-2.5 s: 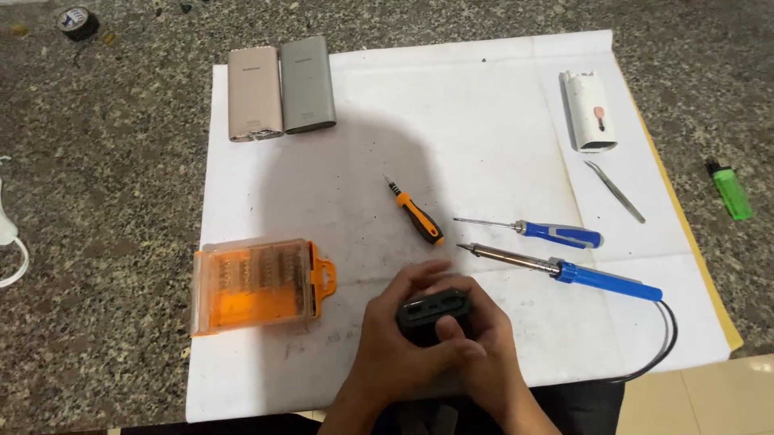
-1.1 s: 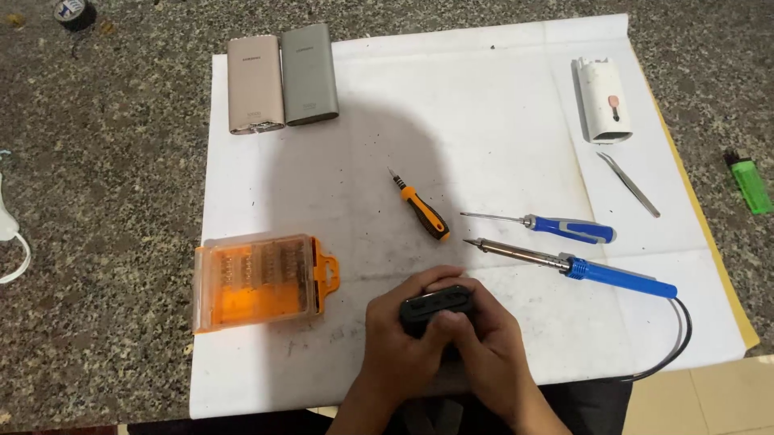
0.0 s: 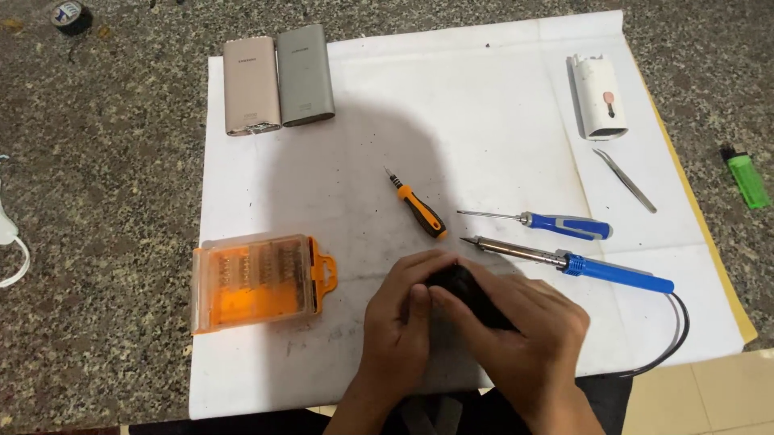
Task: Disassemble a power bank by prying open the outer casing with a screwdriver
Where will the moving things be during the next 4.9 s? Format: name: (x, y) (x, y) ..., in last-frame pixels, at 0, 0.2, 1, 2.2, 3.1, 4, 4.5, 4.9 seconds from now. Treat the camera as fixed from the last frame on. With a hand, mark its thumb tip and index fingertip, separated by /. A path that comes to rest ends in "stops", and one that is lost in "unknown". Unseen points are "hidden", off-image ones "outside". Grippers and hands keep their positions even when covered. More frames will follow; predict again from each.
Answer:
black power bank: (469, 297) (466, 298) (471, 294) (464, 299) (459, 295) (455, 283) (492, 293) (487, 302)
left hand: (420, 283)/(451, 258) (437, 289)/(452, 258) (433, 268)/(440, 253) (449, 298)/(451, 273) (417, 294)/(438, 271) (484, 295)/(417, 238) (472, 301)/(488, 255) (490, 318)/(455, 245)
right hand: (440, 289)/(461, 264) (442, 290)/(461, 266) (440, 300)/(455, 272) (465, 305)/(466, 279) (443, 310)/(454, 277) (467, 277)/(482, 261) (460, 294)/(468, 260) (489, 289)/(479, 271)

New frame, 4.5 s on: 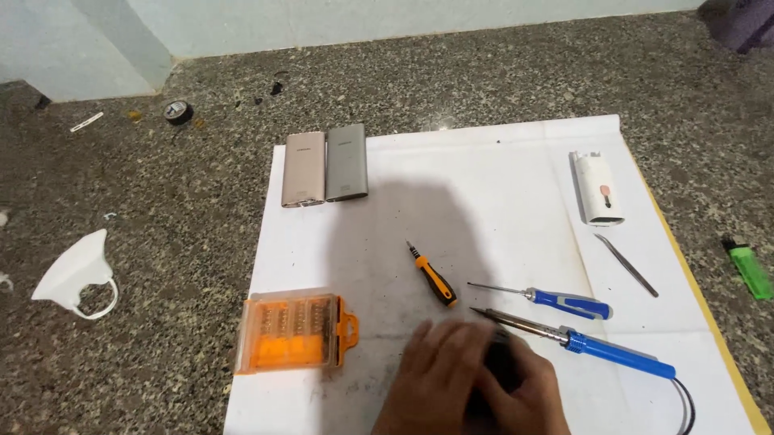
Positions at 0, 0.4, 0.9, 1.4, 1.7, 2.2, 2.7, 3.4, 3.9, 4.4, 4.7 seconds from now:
black power bank: (498, 365) (495, 373) (480, 372) (487, 376) (496, 376) (430, 261) (403, 163) stops
rose-gold power bank: (304, 168) (304, 168) (304, 168) (304, 168) (304, 168) (304, 168) (304, 168) (307, 168) (307, 168) (302, 163) (292, 155)
left hand: (472, 371)/(486, 330) (487, 388)/(462, 317) (462, 358)/(469, 343) (469, 357)/(473, 349) (480, 371)/(487, 332) (433, 300)/(418, 215) (403, 195)/(399, 124) (299, 222)/(301, 150) (313, 206)/(303, 170) (301, 200)/(295, 180) (286, 211)/(302, 174)
right hand: (468, 363)/(478, 331) (496, 360)/(488, 342) (487, 357)/(478, 353) (495, 353)/(486, 373) (494, 348)/(492, 364) (503, 338)/(473, 329) (480, 335)/(463, 338) (480, 338)/(460, 345) (481, 336)/(459, 346) (488, 336)/(460, 345) (489, 338)/(461, 345)

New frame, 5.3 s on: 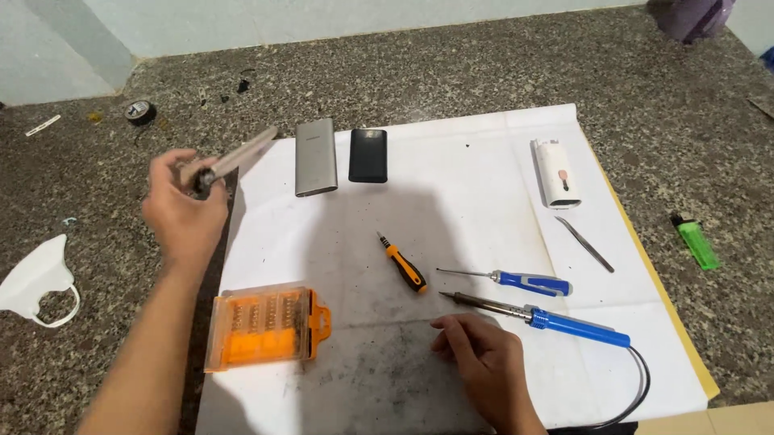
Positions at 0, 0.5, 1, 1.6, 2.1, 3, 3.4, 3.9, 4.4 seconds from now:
rose-gold power bank: (237, 158) (253, 278) (359, 330) (379, 327) (397, 329) (404, 332) (419, 337) (416, 333) (409, 332)
blue-handled screwdriver: (513, 279) (513, 279) (515, 279) (607, 282) (546, 301) (480, 325) (488, 325) (497, 332) (491, 331)
left hand: (223, 179)/(194, 151) (237, 269)/(137, 265) (407, 329)/(368, 294) (422, 317)/(417, 279) (427, 331)/(425, 286) (437, 341)/(429, 289) (435, 351)/(439, 292) (435, 349)/(436, 291) (433, 348)/(431, 292)
right hand: (448, 319)/(432, 328) (467, 322)/(449, 327) (548, 300)/(552, 275) (678, 246)/(662, 229) (672, 260)/(688, 295) (577, 261)/(538, 275) (562, 252)/(554, 277) (531, 333)/(567, 311) (546, 349)/(556, 324)

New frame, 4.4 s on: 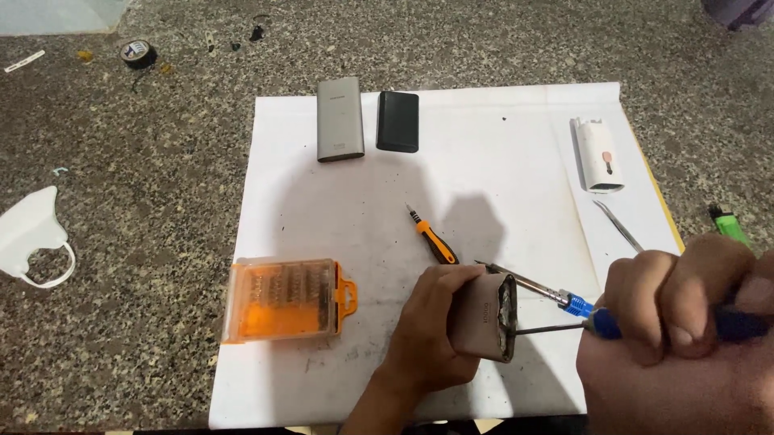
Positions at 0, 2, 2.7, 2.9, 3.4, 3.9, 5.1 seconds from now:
rose-gold power bank: (481, 315) hidden (419, 290) (412, 287) (404, 286) (401, 284) (403, 271)
blue-handled screwdriver: (614, 323) (622, 364) (580, 359) (577, 354) (566, 351) (561, 349) (559, 349)
left hand: (473, 331)/(479, 272) (496, 388)/(485, 425) (361, 256)/(420, 259) (350, 256)/(422, 265) (341, 263)/(417, 261) (338, 261)/(406, 257) (341, 257)/(410, 245)
right hand: (658, 343)/(702, 319) (729, 301)/(693, 336) (646, 303)/(626, 328) (634, 301)/(615, 319) (602, 299)/(607, 310) (591, 300)/(600, 305) (586, 300)/(595, 306)

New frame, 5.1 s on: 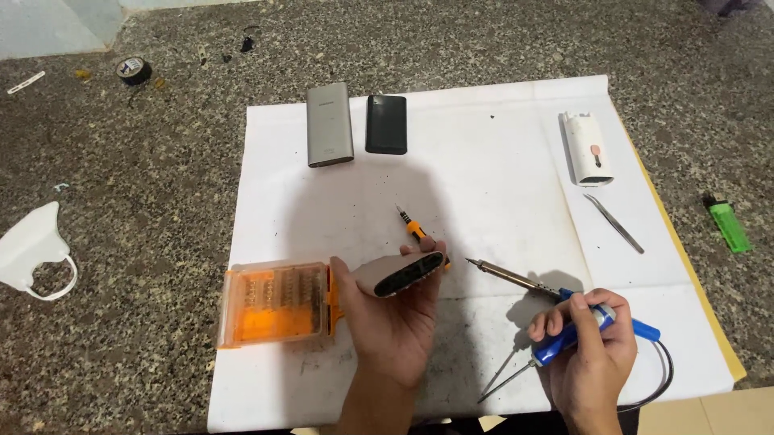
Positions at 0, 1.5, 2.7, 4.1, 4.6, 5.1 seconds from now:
blue-handled screwdriver: (551, 347) (553, 326) (524, 359) (493, 374) (489, 374) (482, 376)
left hand: (330, 262)/(400, 247) (336, 255)/(395, 245) stops
right hand: (576, 297)/(585, 302) (612, 305)/(613, 320) (535, 366)/(530, 359) (516, 391)/(504, 374) (509, 394)/(498, 379) (507, 401)/(497, 380)

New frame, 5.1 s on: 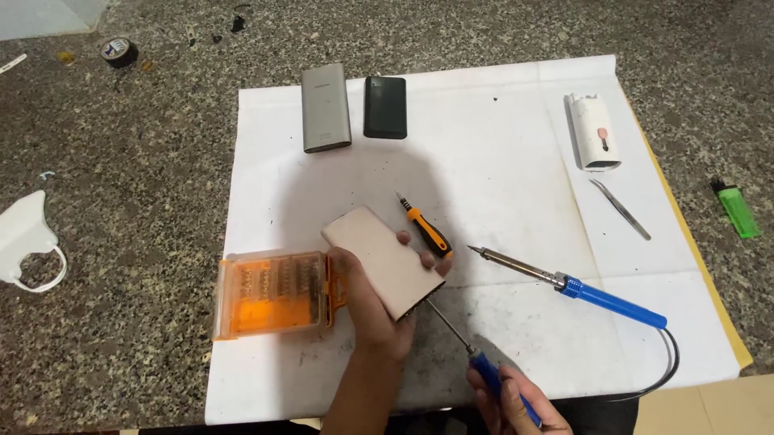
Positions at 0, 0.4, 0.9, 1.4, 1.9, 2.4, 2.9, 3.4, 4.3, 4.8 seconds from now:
rose-gold power bank: (382, 262) (381, 259) (384, 254) (384, 257) (383, 261) (402, 266) (396, 263) (392, 265) (393, 262) (393, 254)
blue-handled screwdriver: (484, 366) (487, 365) (544, 344) (543, 334) (539, 325) (526, 324) (516, 336) (511, 345) (514, 350) (506, 345)
left hand: (329, 248)/(389, 233) (334, 241)/(386, 223) (327, 225)/(376, 225) (323, 224)/(379, 228) (326, 227)/(376, 229) (346, 223)/(403, 224) (352, 226)/(424, 251) (339, 240)/(417, 237) (375, 221)/(390, 228) (391, 227)/(392, 212)
right hand: (508, 390)/(498, 370) (510, 381)/(498, 366) (551, 374)/(553, 343) (550, 356)/(551, 332) (565, 359)/(542, 336) (549, 365)/(522, 330) (508, 361)/(493, 315) (501, 362)/(496, 329) (512, 359)/(494, 339) (506, 354)/(487, 333)

